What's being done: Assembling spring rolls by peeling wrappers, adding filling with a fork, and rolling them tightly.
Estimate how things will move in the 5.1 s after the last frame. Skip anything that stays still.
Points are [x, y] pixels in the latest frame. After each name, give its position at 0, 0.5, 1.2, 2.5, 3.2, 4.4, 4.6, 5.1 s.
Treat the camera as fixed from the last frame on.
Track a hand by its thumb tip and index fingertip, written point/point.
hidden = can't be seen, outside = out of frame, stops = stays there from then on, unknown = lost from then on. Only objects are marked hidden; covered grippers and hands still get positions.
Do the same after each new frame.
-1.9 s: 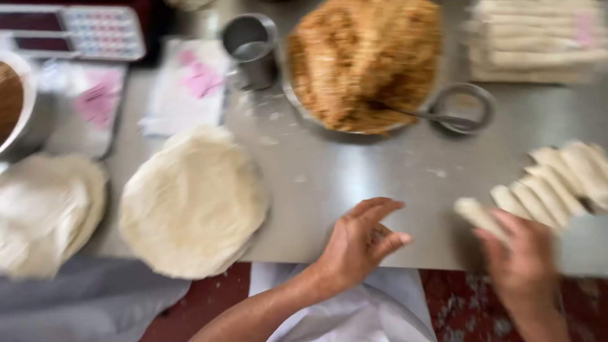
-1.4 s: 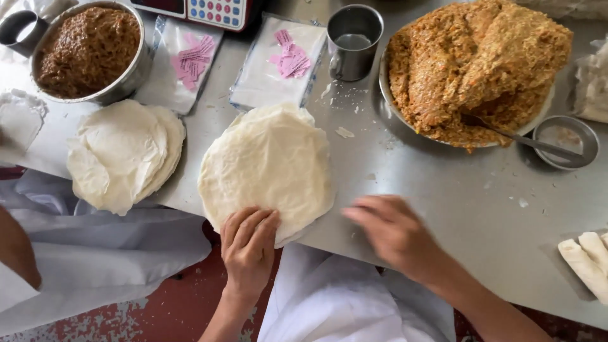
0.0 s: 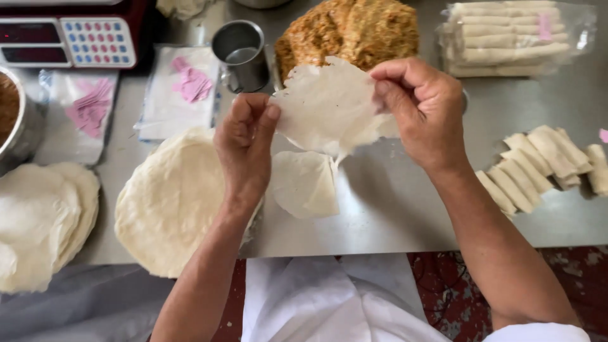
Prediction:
spring roll wrapper: [330, 107] [425, 155] [368, 185] [367, 210] stops
metal fork: [403, 109] [403, 109] [403, 109] [403, 109] [403, 109] [384, 109] [405, 127] [408, 226]
spring roll wrapper: [306, 183] [319, 216] [188, 205] stops
dollop of orange filling: hidden hidden hidden hidden hidden [345, 105] [368, 126] [363, 234]
left hand: [273, 106]/[269, 116] [327, 204]/[331, 202] [344, 198]/[336, 171] [340, 219]/[335, 197] [348, 219]/[332, 193] [343, 247]/[350, 247] [342, 251]/[353, 247] [351, 249]/[359, 254]
right hand: [378, 80]/[372, 79] [429, 115]/[427, 108] [383, 140]/[367, 117] [362, 196]/[361, 170] [353, 214]/[370, 165] [397, 112]/[399, 110] [437, 125]/[434, 128] [452, 228]/[437, 223]

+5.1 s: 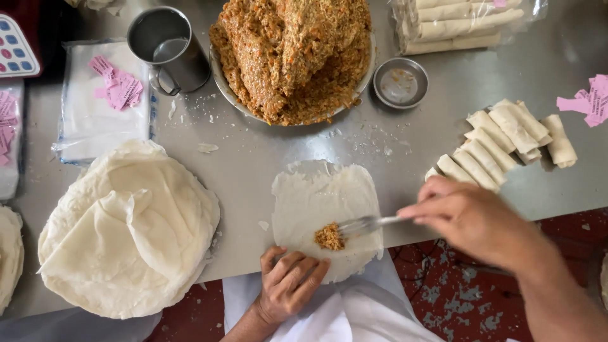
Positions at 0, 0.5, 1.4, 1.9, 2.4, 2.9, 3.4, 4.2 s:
spring roll wrapper: [327, 219] [329, 199] [325, 200] [318, 197] [329, 194] [328, 187] [327, 182] [329, 171]
metal fork: [375, 222] [340, 98] [356, 108] stops
left hand: [316, 260]/[325, 264] [317, 199]/[317, 201] [297, 226]/[300, 227] [286, 234]/[297, 218] [323, 233]/[322, 215] [323, 214]/[319, 199] [323, 210]/[322, 197] [311, 174]/[307, 166]
right hand: [419, 221]/[404, 216] [362, 99]/[352, 99] [351, 233]/[346, 211] [343, 222]/[340, 205] [341, 227]/[333, 217] [335, 206]/[330, 197] [334, 204]/[328, 200] [340, 175]/[340, 176]

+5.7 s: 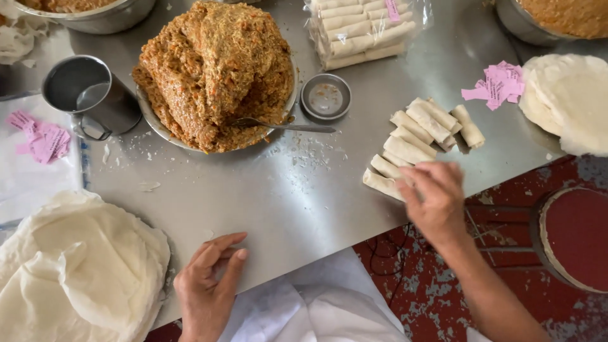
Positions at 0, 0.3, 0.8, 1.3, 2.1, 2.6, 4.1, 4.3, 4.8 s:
spring roll wrapper: [382, 184] [382, 185] [391, 218] [385, 211] [387, 185] stops
spring roll wrapper: [67, 285] [67, 285] [67, 285] [67, 285] [46, 312] outside [157, 222] [212, 239] [242, 220]
left hand: [242, 250]/[244, 239] [257, 250]/[259, 242] [386, 221]/[392, 206] [383, 206]/[382, 197] [44, 341]/outside outside [119, 207]/[133, 200] [197, 195]/[215, 194] [241, 224]/[216, 193]
right hand: [395, 182]/[402, 168] [381, 192]/[388, 185] [388, 217]/[403, 200] [389, 213]/[392, 203] [136, 292]/[105, 299] outside [175, 148]/[169, 116] [229, 215]/[211, 178] [225, 190]/[212, 193]

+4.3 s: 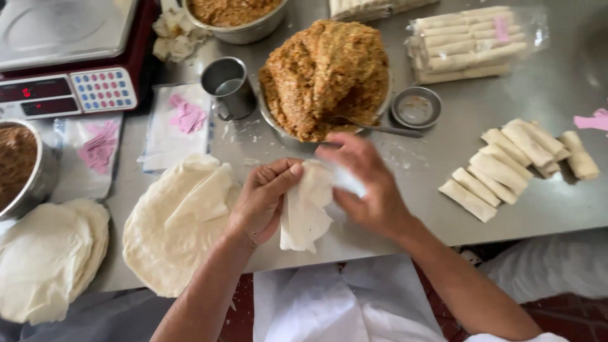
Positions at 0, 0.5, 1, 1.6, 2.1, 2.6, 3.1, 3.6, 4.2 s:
spring roll wrapper: [306, 204] [337, 189] [364, 204] [351, 163] [339, 210] [334, 212] [323, 210] [325, 210] [328, 218]
left hand: [305, 165]/[316, 168] [337, 192]/[327, 160] [358, 199]/[343, 151] [322, 148]/[330, 142] [356, 265]/[352, 238] [349, 249]/[354, 257] [344, 254]/[328, 223] [351, 251]/[351, 235] [374, 267]/[377, 231]
right hand: [329, 183]/[322, 150] [332, 160]/[323, 160] [350, 167]/[345, 161] [386, 161]/[395, 148] [416, 205]/[417, 195] [385, 188]/[384, 179] [351, 186]/[345, 169] [378, 211]/[363, 219] [387, 201]/[370, 199]

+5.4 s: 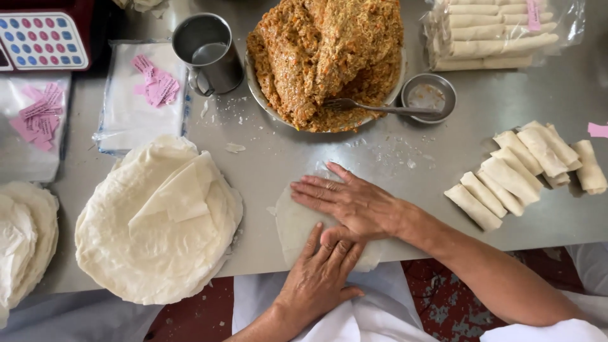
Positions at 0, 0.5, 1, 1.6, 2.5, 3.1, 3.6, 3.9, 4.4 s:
metal fork: [380, 108] [380, 108] [379, 96] [366, 104] [384, 201] [357, 234] [350, 108] [379, 113] [379, 113]
spring roll wrapper: [318, 223] [318, 223] [318, 223] [318, 223] [318, 223] [318, 223] [329, 208] [320, 203] [314, 207]
dollop of orange filling: hidden hidden hidden [330, 103] [346, 213] [330, 248] hidden hidden hidden
left hand: [362, 292]/[364, 241] [364, 294]/[379, 245] [363, 288]/[373, 234] [318, 266]/[326, 266] [326, 265]/[336, 269] [324, 265]/[329, 271] [304, 216]/[317, 209] [316, 243]/[305, 223] [292, 233]/[296, 227]
right hand: [325, 241]/[293, 195] [331, 229]/[308, 178] [416, 99]/[410, 97] [391, 102]/[376, 101] [411, 196]/[396, 193] [383, 229]/[373, 229] [370, 112]/[364, 105] [327, 243]/[312, 204] [346, 224]/[338, 214]

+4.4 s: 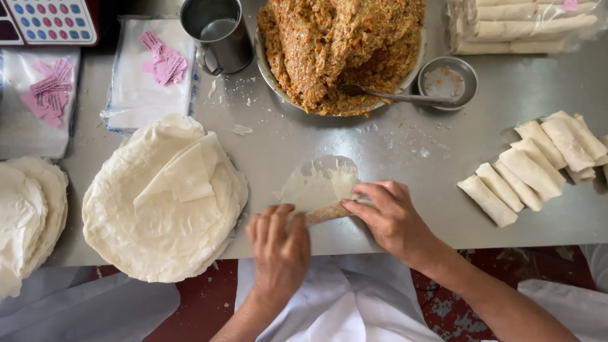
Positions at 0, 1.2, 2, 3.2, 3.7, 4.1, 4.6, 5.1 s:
spring roll wrapper: [321, 193] [325, 191] [323, 184] [320, 182] [321, 177] [323, 164] [334, 183] [466, 203]
left hand: [298, 219]/[302, 213] [318, 220]/[318, 210] [320, 209]/[318, 201] [317, 191]/[309, 179] [310, 187]/[306, 174] [298, 180]/[311, 157] [308, 172]/[315, 172] [371, 228]/[365, 187]
right hand: [353, 212]/[345, 201] [343, 212]/[333, 200] [334, 209]/[333, 186] [331, 188]/[329, 185] [333, 183]/[331, 177] [339, 171]/[331, 158] [345, 191]/[336, 167] [462, 213]/[454, 201]

